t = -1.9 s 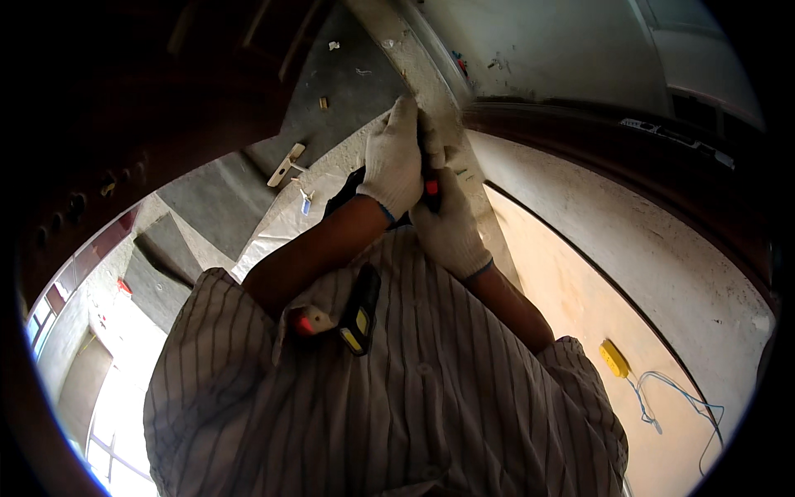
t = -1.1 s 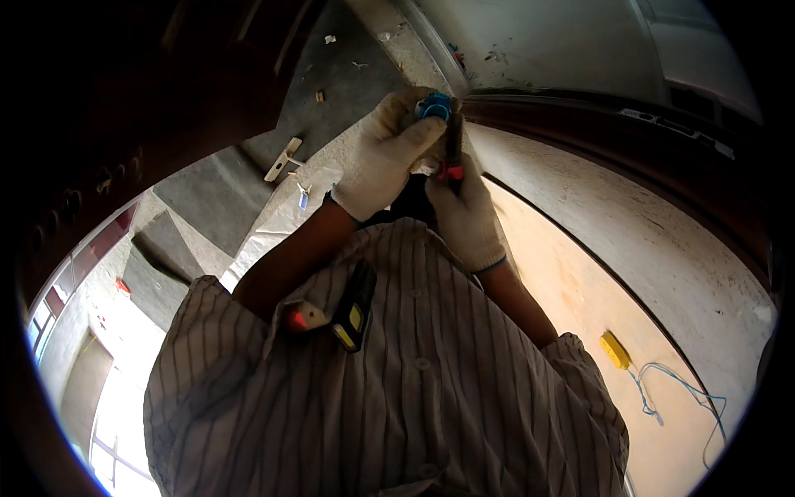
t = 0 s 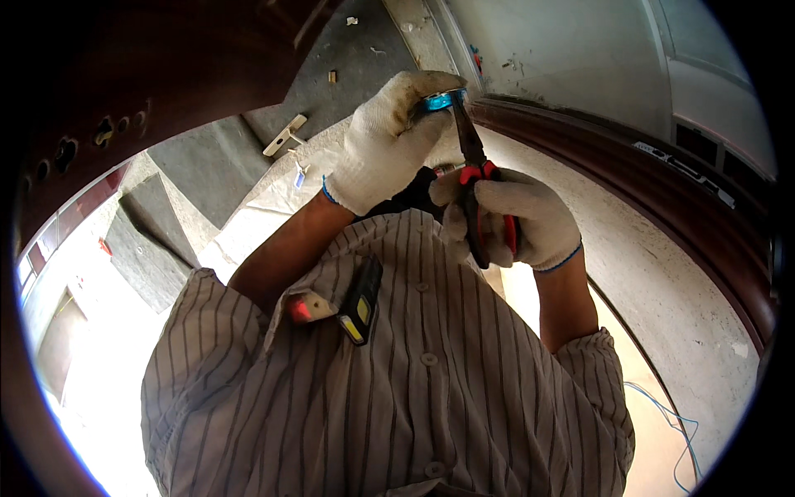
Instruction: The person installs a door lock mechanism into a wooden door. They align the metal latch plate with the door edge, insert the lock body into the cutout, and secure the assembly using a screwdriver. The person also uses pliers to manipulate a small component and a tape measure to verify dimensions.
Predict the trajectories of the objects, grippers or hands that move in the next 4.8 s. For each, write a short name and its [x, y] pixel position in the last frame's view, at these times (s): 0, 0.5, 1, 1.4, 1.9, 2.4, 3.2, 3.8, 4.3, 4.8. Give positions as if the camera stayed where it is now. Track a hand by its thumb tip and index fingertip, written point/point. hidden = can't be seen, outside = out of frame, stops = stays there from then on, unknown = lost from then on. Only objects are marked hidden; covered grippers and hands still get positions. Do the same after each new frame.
red and black needle-nose pliers: [477, 171] [497, 168] [494, 179] [487, 170] [469, 169] [460, 172] [479, 116] [499, 139] [513, 155] [511, 146]
round lock fitting with blue wrapping: [442, 101] [460, 100] [449, 72] [452, 79] [442, 94] [428, 97] [440, 102] [425, 115] [429, 96] [429, 97]
scrap of blue protective film: hidden hidden hidden hidden hidden hidden hidden hidden [465, 135] [424, 85]
left hand: [440, 122]/[450, 91] [452, 112]/[456, 90] [436, 79]/[448, 57] [430, 83]/[451, 60] [424, 70]/[444, 78] [408, 76]/[428, 82] [423, 87]/[448, 96] [430, 112]/[431, 105] [411, 64]/[456, 80] [400, 64]/[442, 63]
right hand: [483, 191]/[441, 194] [494, 179]/[467, 190] [488, 202]/[461, 181] [486, 189]/[456, 193] [454, 186]/[467, 193] [450, 193]/[472, 194] [442, 113]/[449, 95] [421, 180]/[415, 164] [489, 141]/[487, 143] [493, 136]/[488, 133]

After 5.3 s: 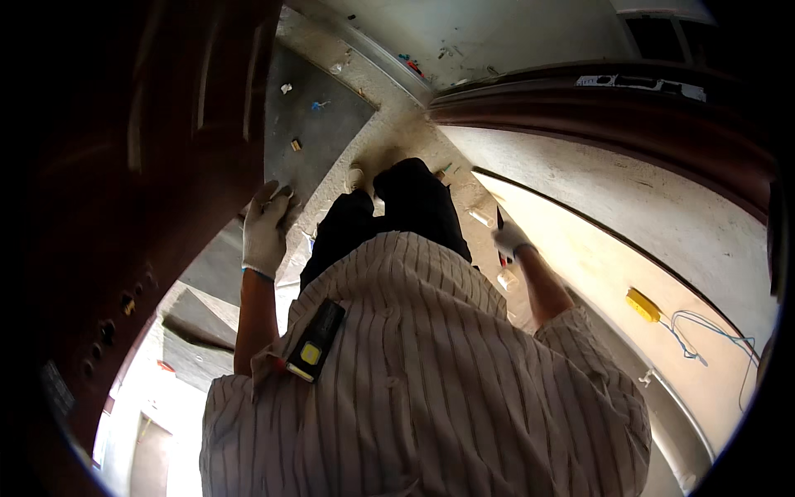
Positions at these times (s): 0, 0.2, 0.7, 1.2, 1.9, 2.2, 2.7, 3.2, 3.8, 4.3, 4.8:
red and black needle-nose pliers: [502, 231] [485, 254] [455, 214] [480, 28] outside hidden hidden hidden hidden hidden hidden
round lock fitting with blue wrapping: [280, 194] [278, 162] hidden hidden hidden hidden hidden hidden hidden hidden hidden
left hand: [283, 200]/[277, 184] [294, 160]/[289, 143] [252, 62]/[260, 66] outside outside outside unknown
right hand: [494, 230]/[499, 240] [481, 257]/[481, 265] [451, 216]/[449, 228] [482, 55]/[481, 65] outside unknown

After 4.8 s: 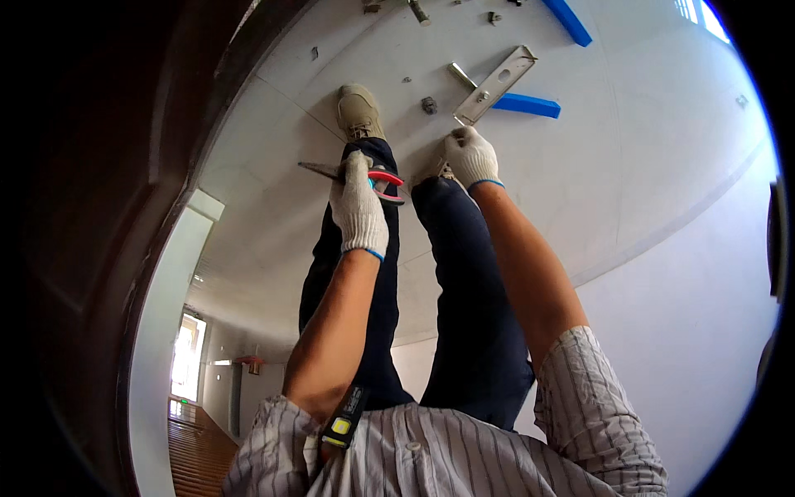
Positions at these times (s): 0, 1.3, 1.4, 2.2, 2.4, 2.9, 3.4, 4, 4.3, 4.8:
red and black needle-nose pliers: [368, 179] [375, 132] [373, 130] [339, 124] [325, 119] [387, 126] [410, 135] [392, 135] [413, 198] [435, 364]
flanged metal lock cylinder guard: [429, 106] [416, 106] [416, 105] [449, 34] [456, 21] stops
flanged metal lock cylinder guard: outside outside outside outside outside [440, 61] [457, 82] [407, 110] [426, 181] [445, 393]
left hand: [355, 153]/[363, 160] [402, 117]/[403, 122] [401, 116]/[403, 121] [368, 106]/[363, 101] [356, 101]/[353, 96] [412, 113]/[405, 99] [437, 123]/[426, 108] [417, 121]/[416, 119] [436, 177]/[433, 169] [443, 362]/[448, 345]
right hand: [452, 137]/[457, 133] [431, 97]/[396, 101] [431, 96]/[396, 100] outside outside [461, 68]/[437, 74] [458, 87]/[440, 89] [423, 114]/[426, 131] [448, 164]/[440, 166] [456, 372]/[447, 356]

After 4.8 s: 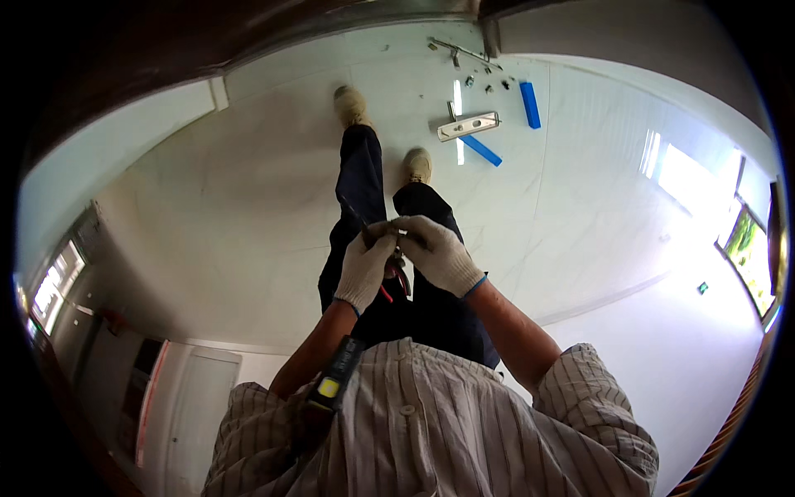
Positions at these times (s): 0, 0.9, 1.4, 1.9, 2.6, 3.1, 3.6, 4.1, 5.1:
red and black needle-nose pliers: [376, 247] [184, 379] [127, 351] [100, 340] [74, 299] [78, 274] [92, 268] [90, 270] [77, 289]
flanged metal lock cylinder guard: [397, 239] [184, 380] [121, 345] [95, 332] [72, 295] [77, 272] [90, 264] [89, 265] [75, 284]
long metal screw: hidden hidden hidden hidden hidden [98, 224] [98, 224] [102, 219] [69, 278]
left hand: [391, 234]/[396, 230] [179, 382]/[183, 372] [123, 348]/[122, 340] [95, 335]/[94, 329] [71, 294]/[72, 291] [76, 271]/[79, 268] [89, 263]/[92, 262] [88, 264]/[91, 263] [75, 283]/[76, 281]
right hand: [404, 242]/[398, 226] [183, 378]/[187, 370] [119, 344]/[123, 338] [94, 329]/[97, 324] [74, 224]/[74, 225] [81, 235]/[83, 232] [103, 222]/[105, 222] [106, 219]/[108, 216] [74, 280]/[76, 280]

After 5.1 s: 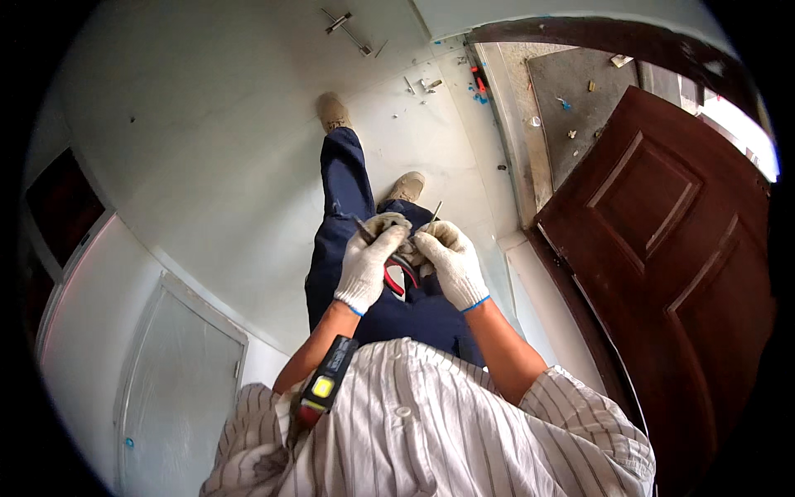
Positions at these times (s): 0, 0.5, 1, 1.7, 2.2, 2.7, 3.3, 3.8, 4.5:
red and black needle-nose pliers: [384, 251] [529, 332] [669, 271] [724, 90] hidden hidden hidden hidden hidden
flanged metal lock cylinder guard: [394, 229] [550, 323] [678, 270] [725, 81] hidden hidden hidden hidden hidden
long metal screw: [436, 212] [576, 332] [663, 284] [759, 230] hidden hidden hidden hidden hidden
dark red-brown panelled door: [665, 242] [665, 242] [665, 242] [665, 242] [665, 242] [665, 242] [665, 242] [665, 242] [737, 251]
left hand: [401, 232]/[407, 226] [557, 329]/[556, 321] [682, 278]/[671, 275] [727, 72]/[725, 76] unknown
right hand: [421, 237]/[418, 239] [548, 326]/[546, 318] [638, 284]/[634, 275] [621, 218]/[617, 218] unknown

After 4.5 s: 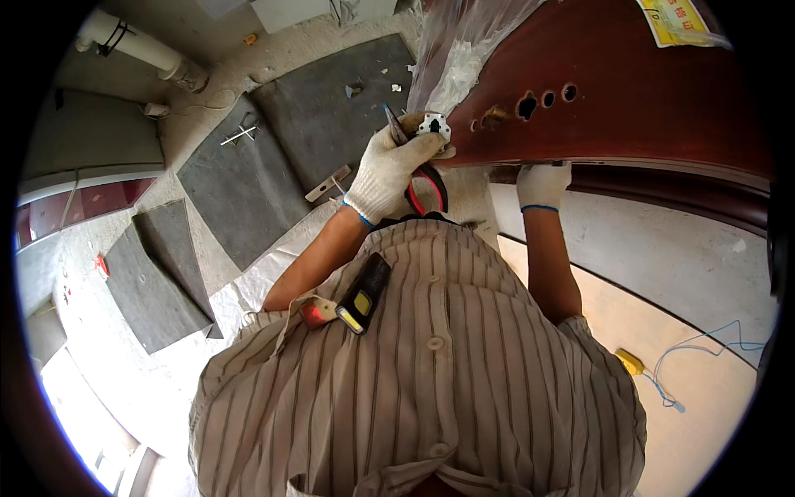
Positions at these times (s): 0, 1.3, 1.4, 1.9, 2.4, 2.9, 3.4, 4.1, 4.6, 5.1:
red and black needle-nose pliers: [411, 159] [441, 151] [440, 154] [432, 168] [435, 178] [431, 176] [434, 176] [428, 171] [433, 168] [431, 179]
round lock fitting with blue wrapping: hidden [462, 146] [463, 150] [456, 162] [458, 165] [451, 164] hidden hidden hidden hidden
flanged metal lock cylinder guard: [434, 129] [448, 135] [448, 137] [442, 147] [450, 163] [444, 157] [453, 154] [451, 155] [453, 160] [440, 175]
long metal screw: hidden [522, 201] [503, 195] [474, 177] [472, 183] [468, 182] [476, 170] [474, 168] [471, 172] [458, 187]
dark red-brown panelled door: [596, 87] [598, 124] stops
left hand: [436, 135]/[443, 125] [435, 127]/[448, 135] [436, 128]/[453, 137] [435, 144]/[446, 154] [448, 166]/[461, 164] [439, 152]/[458, 148] [453, 157]/[456, 159] [452, 160]/[448, 155] [449, 170]/[441, 153] [442, 183]/[430, 171]
right hand: [539, 148]/[547, 134] [532, 216]/[523, 215] [518, 211]/[510, 209] [491, 191]/[486, 196] [483, 196]/[475, 200] [483, 197]/[480, 202] [492, 188]/[489, 194] [488, 187]/[488, 195] [485, 189]/[481, 192] [472, 204]/[467, 205]

